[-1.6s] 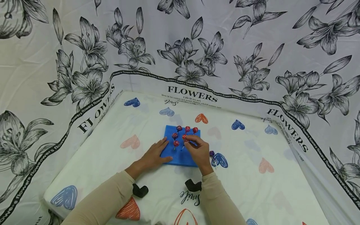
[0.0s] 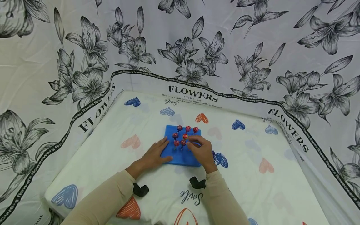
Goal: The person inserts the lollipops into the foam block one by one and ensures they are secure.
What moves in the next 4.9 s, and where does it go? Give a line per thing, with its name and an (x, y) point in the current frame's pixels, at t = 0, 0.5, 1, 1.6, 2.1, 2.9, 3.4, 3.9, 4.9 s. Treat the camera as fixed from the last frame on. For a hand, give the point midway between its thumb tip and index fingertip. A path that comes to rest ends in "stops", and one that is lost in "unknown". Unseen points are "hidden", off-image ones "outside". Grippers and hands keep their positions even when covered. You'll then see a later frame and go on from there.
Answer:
purple wrapped lollipop: (213, 153) (213, 153) (213, 153) (213, 153) (211, 152) (213, 137) (212, 133) (208, 129) (195, 140)
right hand: (184, 141) (203, 131) (208, 135) (207, 146) (206, 149) (210, 134) (211, 130) (207, 126) (191, 138)

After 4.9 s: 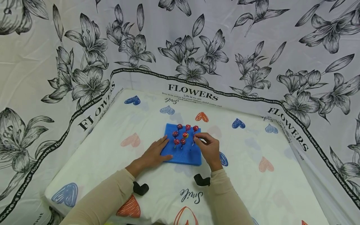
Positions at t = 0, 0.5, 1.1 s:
right hand: (191, 137) (189, 141) (187, 144)

